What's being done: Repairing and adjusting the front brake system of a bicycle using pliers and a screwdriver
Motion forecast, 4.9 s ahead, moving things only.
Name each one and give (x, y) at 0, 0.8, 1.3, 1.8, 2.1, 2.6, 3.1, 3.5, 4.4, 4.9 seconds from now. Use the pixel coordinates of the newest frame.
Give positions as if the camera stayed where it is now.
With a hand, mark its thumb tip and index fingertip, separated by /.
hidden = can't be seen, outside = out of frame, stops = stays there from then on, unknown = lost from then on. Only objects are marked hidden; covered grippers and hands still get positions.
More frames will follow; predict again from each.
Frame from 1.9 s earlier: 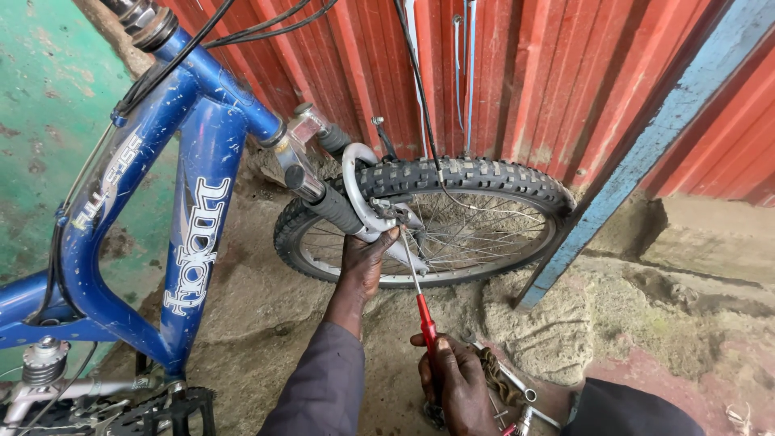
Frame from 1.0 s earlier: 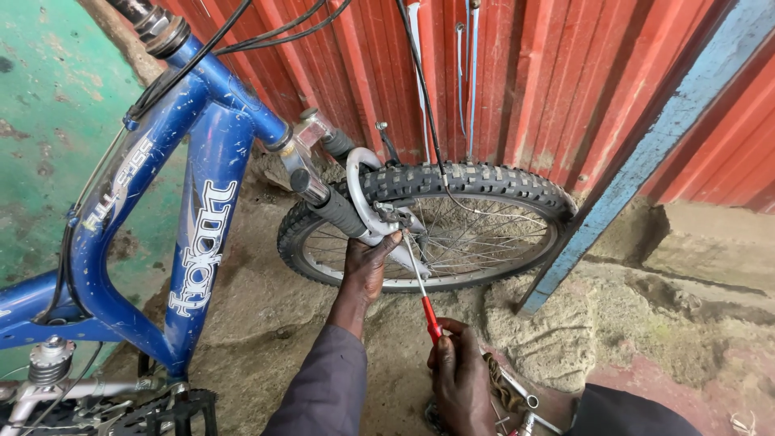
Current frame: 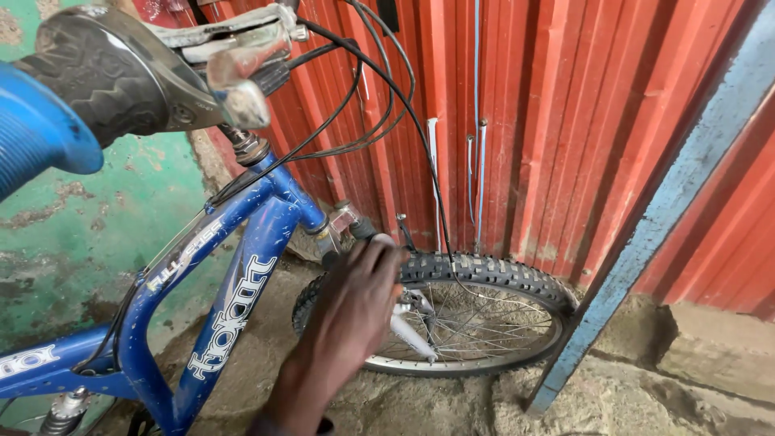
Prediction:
left hand: (394, 277)/(395, 266) (401, 240)/(396, 228) (400, 269)/(402, 258) (400, 307)/(392, 306) (399, 304)/(394, 302) (394, 303)/(392, 301) (407, 324)/(396, 324) (389, 326)/(377, 321) (410, 320)/(342, 299) (411, 331)/(374, 321)

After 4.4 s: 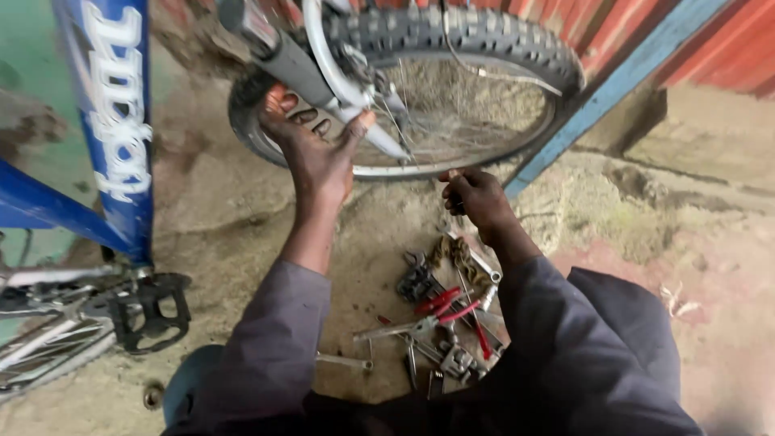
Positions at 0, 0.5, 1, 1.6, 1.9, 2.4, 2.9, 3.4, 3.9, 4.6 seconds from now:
blue mountain bicycle: (206, 73) (206, 73) (206, 73) (206, 73) (206, 73) (206, 73) (194, 44) (191, 49) stops
left hand: (370, 113)/(275, 89) (371, 126)/(322, 116) (362, 83)/(352, 53) (364, 86)/(363, 69) (360, 88)/(357, 70) (352, 83)/(347, 66) (351, 89)/(321, 64) (370, 107)/(357, 103) (374, 122)/(302, 55) (370, 59)/(281, 56)
right hand: (446, 174)/(437, 182) (448, 273)/(452, 263) (423, 178)/(413, 183) (477, 127)/(475, 120) (547, 101)/(561, 83) (532, 102)/(540, 90) (525, 79)/(558, 25) (495, 96)/(556, 20) (491, 98)/(554, 22) (493, 92)/(551, 18)

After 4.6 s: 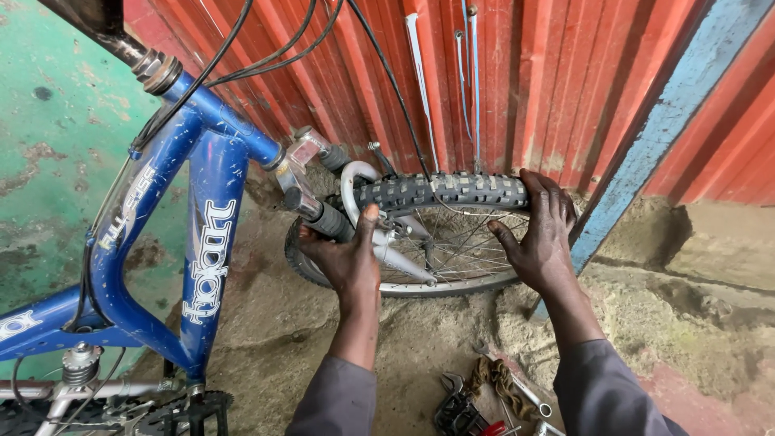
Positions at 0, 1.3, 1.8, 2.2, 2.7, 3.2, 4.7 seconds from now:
folding hex key set: hidden outside outside outside outside hidden (433, 316)
blue mountain bicycle: (260, 206) (277, 243) (266, 238) (257, 254) (241, 279) (256, 191) (261, 200)
left hand: (384, 209)/(322, 209) (386, 211)/(342, 203) (373, 225)/(325, 216) (366, 219)/(313, 207) (363, 255)/(312, 251) (377, 210)/(306, 202) (371, 202)/(337, 202)
right hand: (487, 224)/(523, 172) (473, 286)/(466, 286) (441, 342)/(446, 330) outside outside outside (442, 293)/(415, 292)

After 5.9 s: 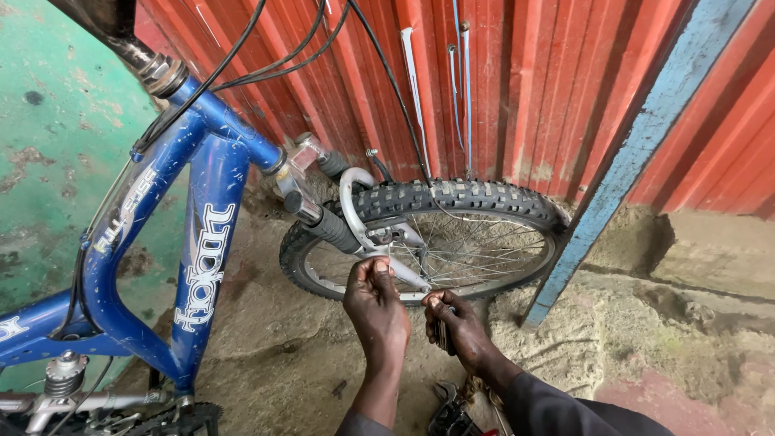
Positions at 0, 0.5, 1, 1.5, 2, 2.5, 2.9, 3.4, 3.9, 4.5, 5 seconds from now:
red-handled pliers: outside outside outside outside (450, 403) (436, 349) (422, 292) (418, 268) (411, 263) (437, 264) (425, 260)
folding hex key set: (441, 331) (448, 336) outside outside hidden hidden hidden hidden hidden hidden hidden
blue mountain bicycle: (260, 208) (260, 208) (260, 208) (260, 208) (260, 208) (266, 193) (261, 203) (253, 208) (257, 207) stops
left hand: (384, 265)/(390, 265) (386, 264)/(394, 269) (385, 254)/(396, 258) (387, 261)/(399, 268) (373, 250)/(378, 258) (385, 231)/(325, 223) (377, 223)/(327, 203) (369, 222)/(324, 200) (374, 223)/(325, 196) (378, 225)/(330, 204) (382, 228)/(335, 204)
right hand: (430, 302)/(423, 307) (432, 300)/(428, 309) outside outside/(439, 421) unknown

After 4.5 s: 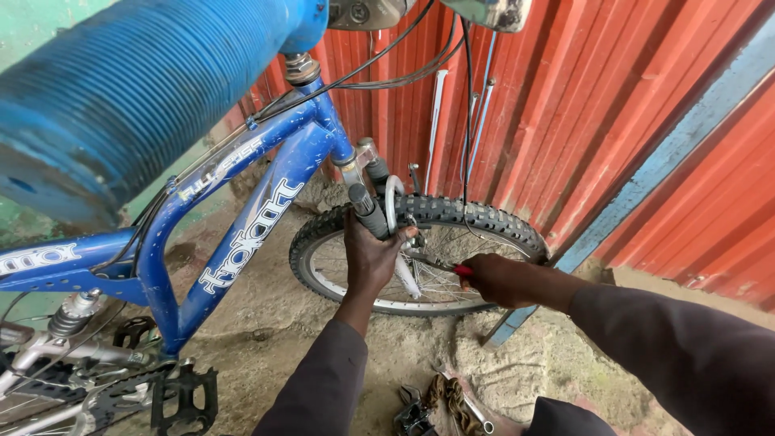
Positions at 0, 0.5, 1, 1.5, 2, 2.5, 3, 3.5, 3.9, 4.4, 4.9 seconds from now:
red-handled pliers: (458, 269) (463, 261) (461, 267) (459, 268) (470, 275) (465, 290) (469, 275) (468, 264) (466, 259) (471, 263) (460, 257)
left hand: (413, 228)/(370, 202) (416, 231)/(375, 203) (415, 228)/(372, 202) (417, 232)/(371, 208) (416, 264)/(432, 271) (414, 268)/(429, 279) (416, 264)/(425, 268) (417, 265)/(427, 266) (416, 265)/(427, 271) stops
right hand: (462, 283)/(463, 292) (462, 269)/(464, 281) (468, 282)/(472, 289) (470, 277)/(468, 277) (470, 284)/(470, 295) (467, 299)/(460, 309) (464, 278)/(471, 304) (472, 280)/(475, 294) (472, 269)/(471, 272) (477, 271)/(475, 288) (460, 268)/(476, 283)

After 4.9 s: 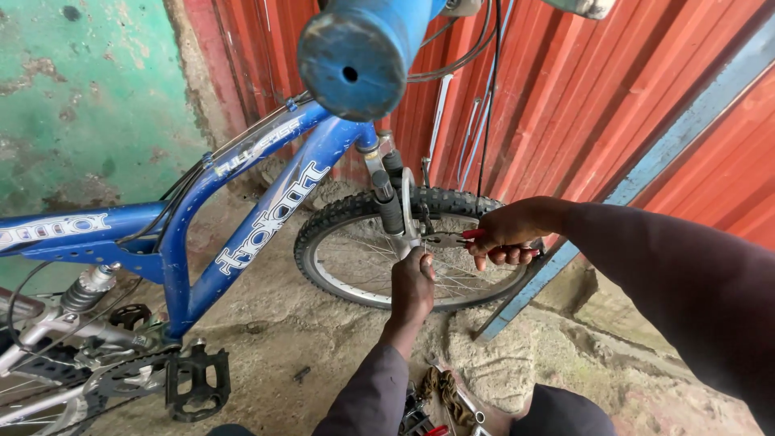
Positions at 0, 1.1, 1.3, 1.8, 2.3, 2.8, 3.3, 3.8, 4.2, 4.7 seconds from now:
red-handled pliers: (473, 240) (467, 245) (486, 260) (430, 367) hidden hidden hidden (453, 410) stops
left hand: (427, 257)/(435, 261) (424, 252)/(438, 255) (422, 249)/(430, 253) (429, 232)/(410, 214) (423, 229)/(390, 202) (423, 243)/(366, 216) (425, 243)/(366, 216) (420, 247)/(370, 215) (413, 226)/(378, 205) (417, 226)/(379, 208)
right hand: (468, 254)/(481, 270) (474, 257)/(482, 271) (491, 273)/(493, 286) (436, 383)/(437, 389) unknown

